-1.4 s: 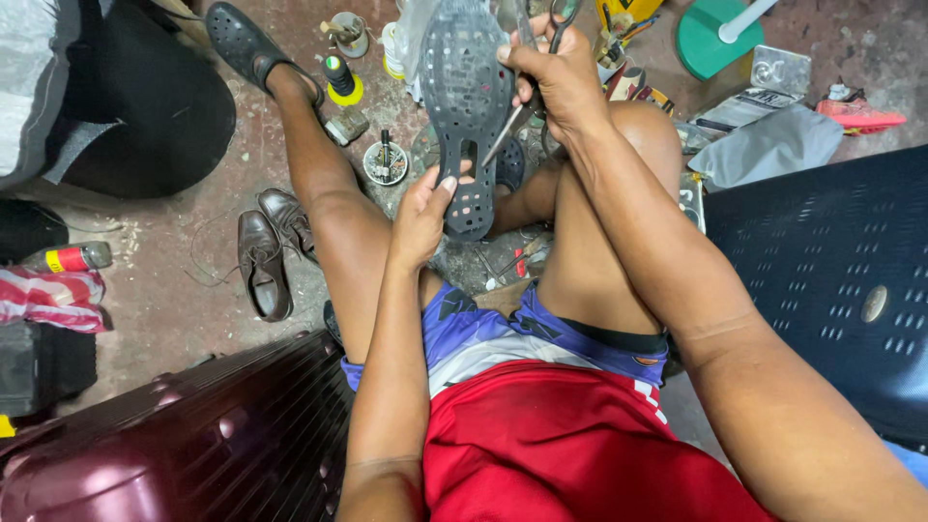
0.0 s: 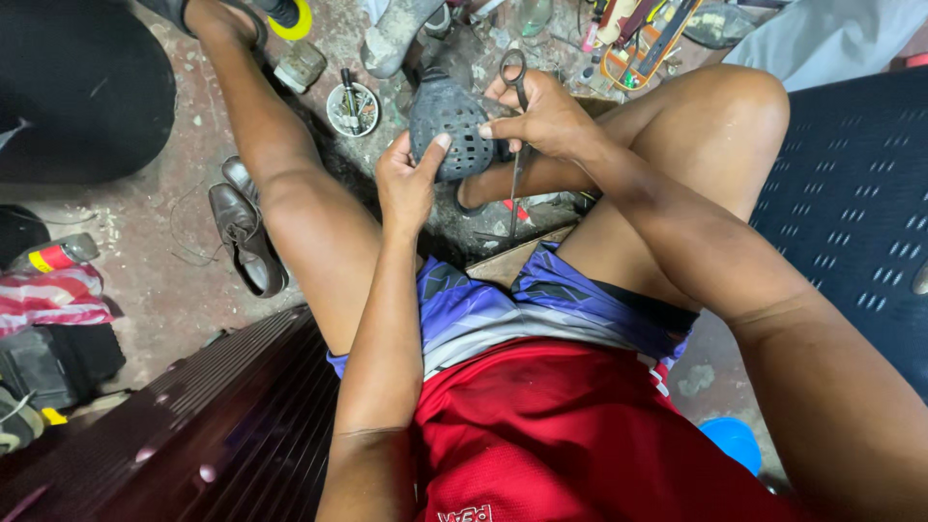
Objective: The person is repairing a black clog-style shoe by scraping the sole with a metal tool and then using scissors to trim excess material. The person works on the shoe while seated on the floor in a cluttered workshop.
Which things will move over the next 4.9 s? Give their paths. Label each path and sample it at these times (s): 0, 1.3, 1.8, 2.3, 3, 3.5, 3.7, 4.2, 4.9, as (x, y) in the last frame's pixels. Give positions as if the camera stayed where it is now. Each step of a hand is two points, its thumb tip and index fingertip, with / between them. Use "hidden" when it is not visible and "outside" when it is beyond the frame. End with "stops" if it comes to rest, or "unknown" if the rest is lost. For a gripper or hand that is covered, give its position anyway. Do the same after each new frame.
black perforated rubber sole piece: (451, 128) (399, 10) (412, 36) stops
metal scissors: (518, 133) (542, 77) (577, 44) hidden hidden hidden hidden hidden hidden
small grey rag: hidden hidden hidden hidden (523, 190) (522, 192) (527, 192) (543, 192) (627, 193)
left hand: (446, 138)/(445, 135) outside (311, 65)/(296, 51) (332, 123)/(340, 126) (396, 151)/(383, 142) (423, 182)/(408, 168) (440, 194)/(425, 175) (448, 170)/(440, 154) (624, 219)/(619, 169)
right hand: (484, 133)/(487, 107) (509, 63)/(520, 55) (563, 6)/(568, 7) outside/(708, 23) (568, 185)/(571, 184) (530, 203)/(527, 186) (521, 210)/(524, 204) (550, 174)/(549, 171) (641, 185)/(655, 161)

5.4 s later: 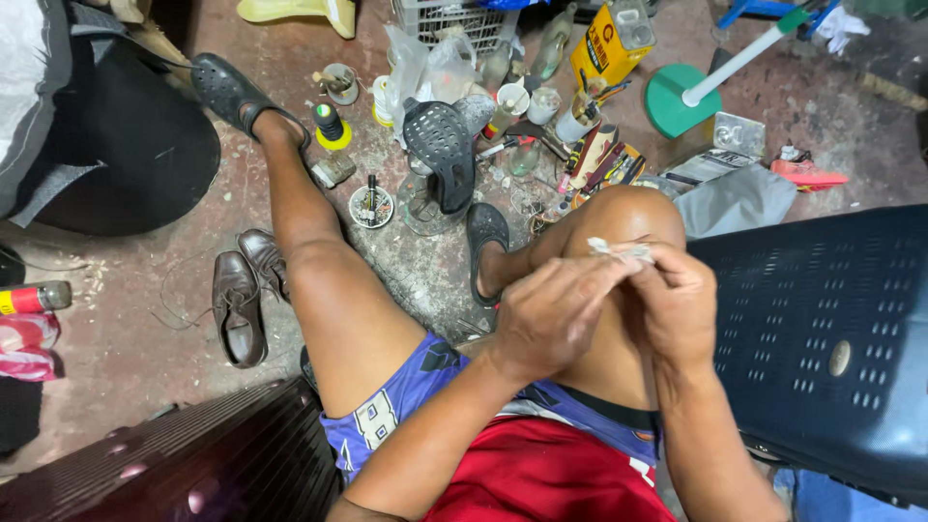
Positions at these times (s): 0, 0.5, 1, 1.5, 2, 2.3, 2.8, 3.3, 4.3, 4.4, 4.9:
small grey rag: (621, 252) (601, 269) (659, 163) (616, 168) hidden hidden hidden hidden (559, 148) (556, 145) (559, 132)
clear glass bottle: (523, 160) (523, 160) (523, 160) (523, 160) (523, 160) (529, 163) (527, 184) (525, 206) (538, 154) (537, 154) (534, 130)
left hand: (602, 284)/(620, 262) (601, 288)/(599, 267) (636, 191)/(642, 163) (592, 176)/(594, 165) (534, 169)/(522, 134) (531, 179)/(521, 144) (532, 202)/(516, 187) (533, 218)/(516, 217) (543, 181)/(531, 150) (541, 182)/(529, 151) (535, 209)/(527, 204)
right hand: (624, 261)/(617, 251) (610, 284)/(605, 270) (669, 175)/(661, 176) (622, 172)/(616, 170) (565, 146)/(568, 136) (545, 152)/(543, 143) (538, 168)/(537, 166) (536, 176)/(534, 181) (567, 154)/(563, 152) (568, 152)/(565, 151) (564, 136)/(562, 139)

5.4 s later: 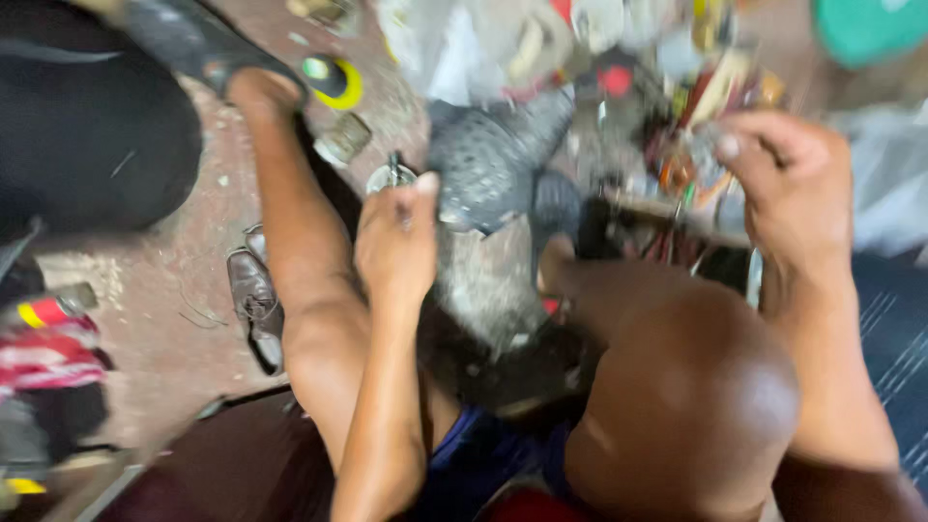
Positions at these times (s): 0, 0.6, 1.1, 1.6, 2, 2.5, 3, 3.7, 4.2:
black perforated rubber sole piece: (478, 167) (473, 149) (383, 141) (417, 210) (417, 204) (461, 232) (440, 202) (470, 224) (437, 212)
small grey rag: (703, 148) hidden hidden (446, 205) (424, 223) (439, 208) (421, 278) (445, 178) (422, 256)
left hand: (432, 195)/(418, 209) (465, 166)/(472, 159) (383, 193)/(401, 164) (353, 221)/(400, 164) (377, 214)/(432, 164) (412, 217)/(461, 192) (367, 215)/(419, 155) (423, 218)/(484, 174) (366, 224)/(420, 160)
right hand: (703, 149)/(695, 140) (262, 194)/(252, 182) (328, 204)/(316, 188) (467, 197)/(453, 177) (432, 221)/(431, 215) (446, 214)/(441, 197) (431, 280)/(420, 262) (447, 202)/(450, 181) (450, 265)/(436, 247)

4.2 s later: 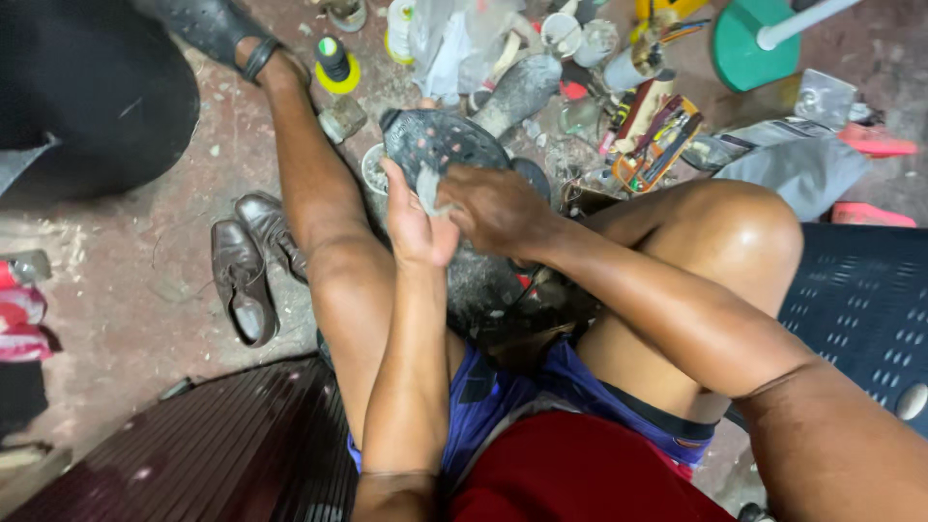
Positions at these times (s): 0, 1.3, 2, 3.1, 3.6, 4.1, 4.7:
black perforated rubber sole piece: (442, 149) (466, 174) (437, 156) (479, 201) (500, 199) (473, 172) (476, 152)
small grey rag: (429, 188) (459, 128) (473, 145) (467, 148) (526, 78) (695, 204) hidden
left hand: (382, 156)/(426, 107) (411, 156)/(464, 138) (381, 146)/(427, 103) (446, 158)/(480, 142) (456, 164)/(463, 146) (454, 149)/(450, 143) (466, 125)/(459, 132)
right hand: (454, 197)/(443, 179) (480, 136)/(479, 120) (481, 154)/(480, 140) (471, 140)/(473, 133) (534, 75)/(541, 61) (707, 200)/(708, 188) (615, 264)/(617, 255)

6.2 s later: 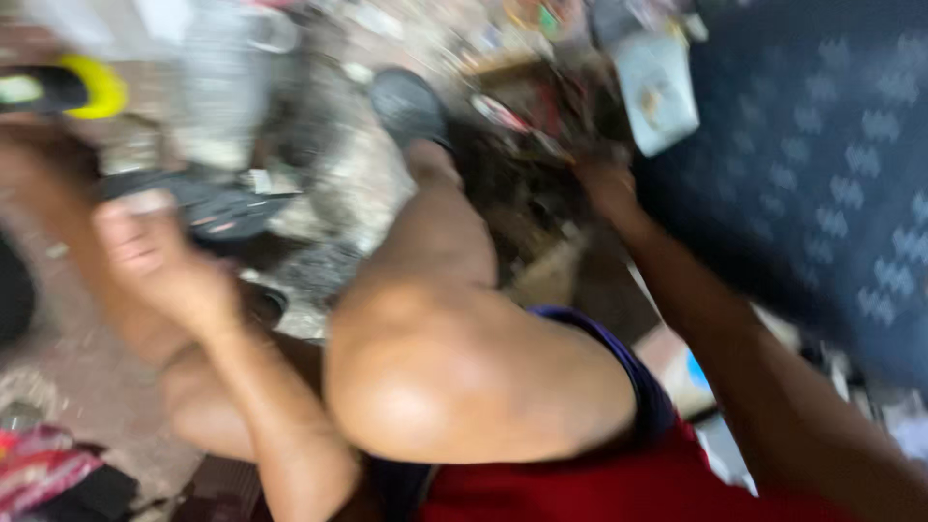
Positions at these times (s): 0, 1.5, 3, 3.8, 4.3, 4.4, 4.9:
black perforated rubber sole piece: (203, 207) (239, 209) (265, 213) (266, 202) (273, 208) (263, 202) (258, 209)
flat metal scraping tool: hidden (592, 181) (355, 179) (343, 196) (333, 187) (322, 190) (321, 198)
left hand: (148, 185)/(150, 193) (189, 216)/(191, 199) (190, 206)/(183, 180) (197, 194)/(194, 167) (186, 198)/(191, 185) stops
right hand: (578, 185)/(570, 161) (598, 183)/(606, 178) (280, 189)/(285, 175) (286, 190)/(276, 179) (266, 193)/(261, 170) (259, 202)/(252, 181) (252, 199)/(245, 173)

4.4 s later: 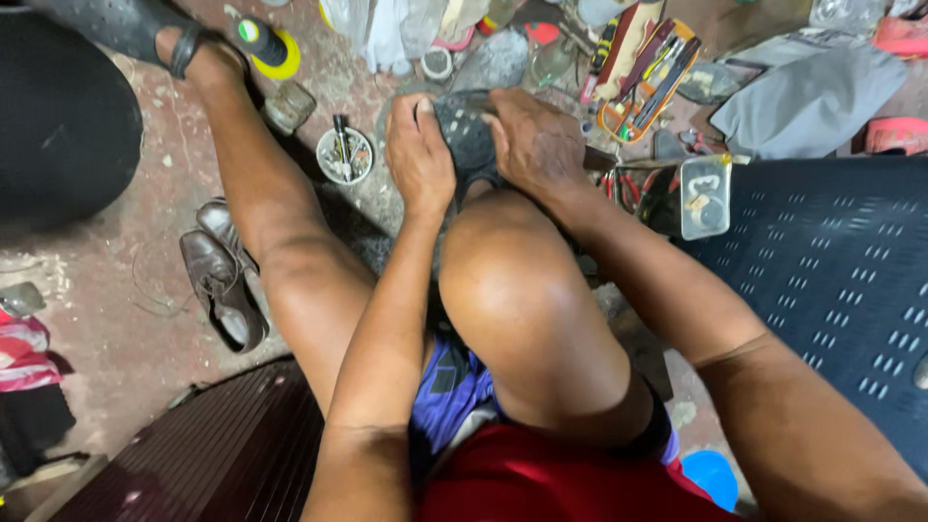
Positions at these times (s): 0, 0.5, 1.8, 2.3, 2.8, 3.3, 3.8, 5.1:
black perforated rubber sole piece: (467, 136) (461, 139) (459, 139) (445, 150) (445, 156) (448, 152) (453, 154) (450, 143)
flat metal scraping tool: (536, 128) (525, 137) (514, 137) (508, 138) (512, 144) (521, 140) (520, 138) (512, 141)
left hand: (423, 109)/(424, 107) (421, 107)/(423, 106) (412, 119)/(421, 130) (413, 118)/(424, 135) (419, 121)/(428, 133) (423, 115)/(429, 137) (420, 116)/(425, 139) (396, 121)/(402, 140)
right hand: (488, 122)/(494, 106) (478, 122)/(486, 103) (466, 145)/(476, 115) (455, 146)/(462, 123) (453, 160)/(457, 137) (461, 164)/(467, 146) (470, 150)/(476, 124) (467, 145)/(479, 114)

